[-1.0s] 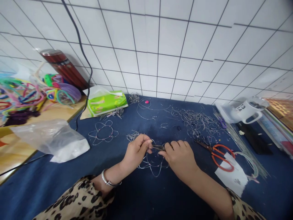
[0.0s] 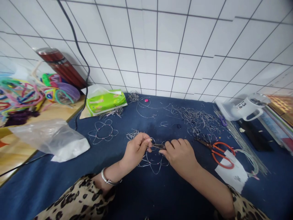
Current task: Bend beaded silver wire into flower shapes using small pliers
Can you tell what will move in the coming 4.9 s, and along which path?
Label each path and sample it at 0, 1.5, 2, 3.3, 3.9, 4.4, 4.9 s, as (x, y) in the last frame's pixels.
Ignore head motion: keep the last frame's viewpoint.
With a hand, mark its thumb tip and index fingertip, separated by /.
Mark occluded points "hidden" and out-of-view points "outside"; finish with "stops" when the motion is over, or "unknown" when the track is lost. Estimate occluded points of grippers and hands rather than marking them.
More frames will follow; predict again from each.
beaded silver wire flower: (153, 159) (154, 160) (154, 160) (154, 164) (153, 165) (152, 166) (156, 163)
left hand: (150, 139)/(150, 143) (151, 140)/(152, 144) (150, 141)/(151, 144) (151, 147)/(153, 149) (151, 147)/(152, 150) (151, 148)/(153, 151) (154, 144)/(154, 145)
right hand: (162, 151)/(167, 145) (163, 151)/(169, 148) (163, 152)/(169, 149) (163, 157)/(169, 152) (163, 158)/(169, 154) (163, 159)/(170, 156) (165, 153)/(172, 153)

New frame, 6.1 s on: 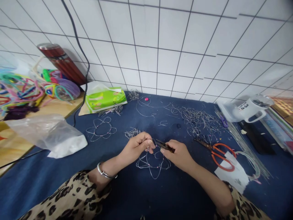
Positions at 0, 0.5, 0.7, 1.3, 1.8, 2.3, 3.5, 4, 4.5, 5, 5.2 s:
beaded silver wire flower: (154, 161) (156, 158) (157, 158) (155, 156) (155, 155) (155, 155) (154, 157) (154, 158) stops
left hand: (152, 141)/(153, 144) (155, 144)/(154, 142) (155, 146)/(154, 143) (153, 143)/(153, 142) (152, 142)/(153, 140) (154, 145)/(153, 142) (154, 144)/(155, 147) (155, 147)/(155, 148) (153, 145)/(153, 149) stops
right hand: (163, 149)/(168, 155) (165, 148)/(166, 151) (166, 149)/(167, 152) (164, 151)/(163, 152) (167, 149)/(167, 143) (166, 149)/(168, 146) (162, 150)/(171, 156) (160, 151)/(169, 157) (165, 149)/(170, 149) (165, 151)/(170, 150) (164, 152)/(170, 152)

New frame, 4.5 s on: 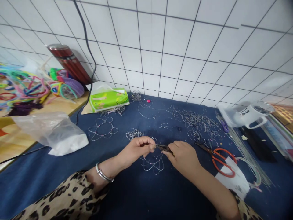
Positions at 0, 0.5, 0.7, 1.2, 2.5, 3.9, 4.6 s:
right hand: (165, 152)/(171, 152) (166, 153)/(171, 153) (165, 154)/(170, 155) (162, 156)/(172, 162) (168, 153)/(172, 151) (173, 149)/(172, 148) (173, 151)/(176, 154)

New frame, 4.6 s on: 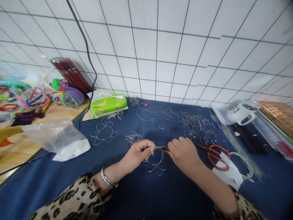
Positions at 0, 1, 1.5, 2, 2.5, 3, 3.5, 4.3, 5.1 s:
small dark pliers: (164, 149) (158, 143) (157, 142) (162, 141) (162, 141) (161, 142) (160, 143) (160, 143) (162, 140)
beaded silver wire flower: (155, 159) (151, 138) (153, 137) (155, 147) (155, 149) (152, 153) (151, 154) (151, 154) (153, 158)
left hand: (154, 148)/(155, 150) (146, 141)/(148, 142) (148, 139)/(148, 143) (150, 140)/(152, 142) (150, 142)/(152, 145) (150, 143)/(151, 145) (149, 144)/(150, 146) (149, 144)/(150, 146) (153, 146)/(153, 149)
right hand: (170, 149)/(172, 151) (157, 146)/(162, 150) (159, 144)/(164, 147) (165, 144)/(169, 145) (166, 143)/(169, 145) (169, 142)/(168, 144) (167, 142)/(165, 139) (166, 141)/(165, 138) (159, 144)/(157, 144)

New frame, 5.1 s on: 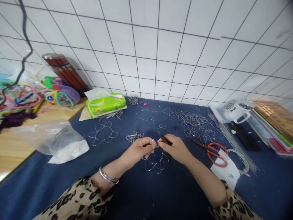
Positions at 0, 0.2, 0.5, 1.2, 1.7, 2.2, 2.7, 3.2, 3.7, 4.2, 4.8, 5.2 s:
small dark pliers: (165, 139) (165, 140) (165, 140) (168, 138) (163, 139) (164, 139) (163, 139) (168, 141) (168, 146) stops
left hand: (156, 146)/(156, 148) (159, 148)/(157, 151) (155, 142)/(158, 140) (151, 139)/(152, 144) (149, 141)/(150, 144) (153, 143)/(153, 147) (150, 144)/(150, 147) (148, 144)/(149, 141) (142, 137)/(146, 137) (150, 143)/(154, 138) (151, 141)/(153, 143) (151, 141)/(152, 143)
right hand: (161, 143)/(160, 144) (161, 145)/(161, 147) (162, 144)/(162, 147) (164, 140)/(163, 143) (162, 144)/(162, 146) (161, 142)/(160, 144) (163, 141)/(165, 145) (165, 143)/(165, 144) (165, 149)/(168, 151) (166, 149)/(165, 150) (166, 149)/(167, 152) (166, 147)/(171, 151)

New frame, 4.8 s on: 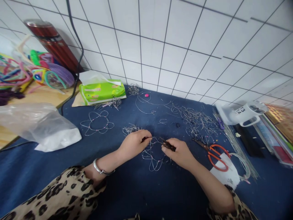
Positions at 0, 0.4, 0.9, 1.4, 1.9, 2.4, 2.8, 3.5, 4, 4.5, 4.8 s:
left hand: (150, 138)/(151, 140) (150, 137)/(151, 140) (151, 138)/(152, 142) (153, 140)/(153, 142) (152, 141)/(152, 143) (152, 140)/(153, 142) (154, 141)/(154, 144) (153, 141)/(153, 143) (155, 142)/(155, 146) (151, 141)/(153, 144) (151, 139)/(153, 142)
right hand: (165, 148)/(167, 151) (165, 147)/(171, 151) (165, 144)/(164, 142) (164, 146)/(167, 150) (164, 147)/(169, 151) (164, 146)/(168, 150) (164, 146)/(168, 150) (164, 146)/(164, 145) (162, 147)/(167, 151) stops

